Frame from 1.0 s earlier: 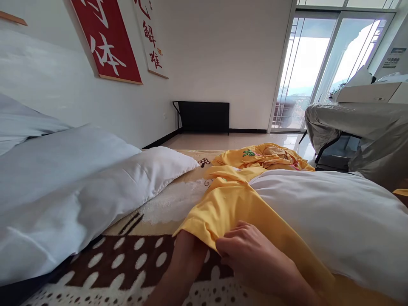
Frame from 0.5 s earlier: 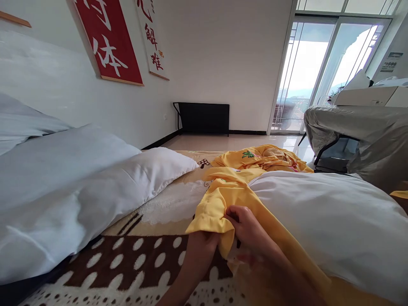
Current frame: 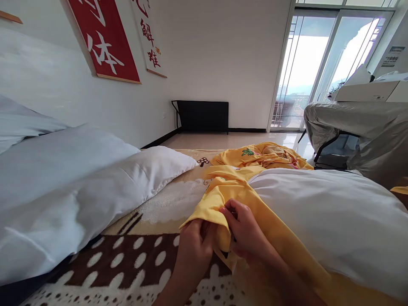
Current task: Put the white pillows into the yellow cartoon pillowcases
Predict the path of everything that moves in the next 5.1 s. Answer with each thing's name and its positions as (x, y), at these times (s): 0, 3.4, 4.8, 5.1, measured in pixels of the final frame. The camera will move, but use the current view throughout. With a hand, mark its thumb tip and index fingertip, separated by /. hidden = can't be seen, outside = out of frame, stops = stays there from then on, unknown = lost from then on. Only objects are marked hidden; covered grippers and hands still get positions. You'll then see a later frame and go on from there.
left hand: (217, 220)/(216, 220) (209, 230)/(212, 219) (204, 215)/(204, 206) (208, 215)/(209, 204)
right hand: (221, 208)/(226, 219) (218, 218)/(223, 227) (203, 208)/(210, 214) (208, 204)/(211, 212)

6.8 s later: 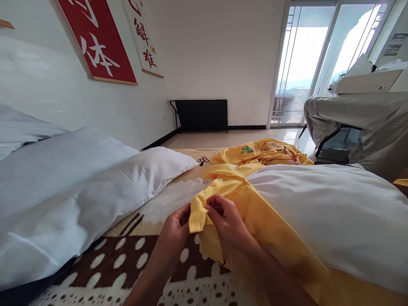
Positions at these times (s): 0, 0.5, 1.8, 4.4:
yellow cartoon pillowcase: (250, 208) (250, 209) (251, 209) (253, 242)
left hand: (207, 218)/(208, 201) (202, 222)/(206, 207) (211, 227)/(214, 209) (188, 208)/(183, 208)
right hand: (204, 207)/(207, 212) (204, 207)/(210, 217) (209, 200)/(211, 211) (358, 283)/(336, 272)

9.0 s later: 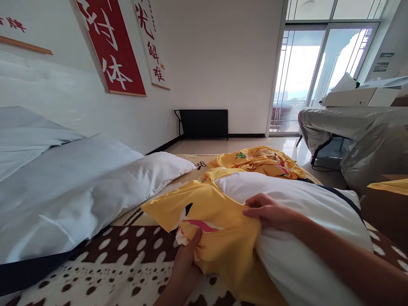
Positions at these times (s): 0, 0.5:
left hand: (203, 229)/(202, 224) (224, 231)/(221, 227)
right hand: (241, 217)/(246, 220) (227, 196)/(232, 196)

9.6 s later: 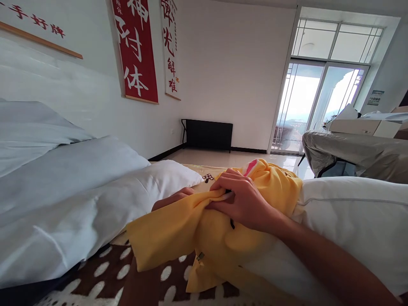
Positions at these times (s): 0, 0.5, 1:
yellow cartoon pillowcase: (229, 228) (232, 228) (233, 220)
right hand: (206, 202)/(212, 202) (211, 208)/(208, 212) (218, 192)/(220, 195)

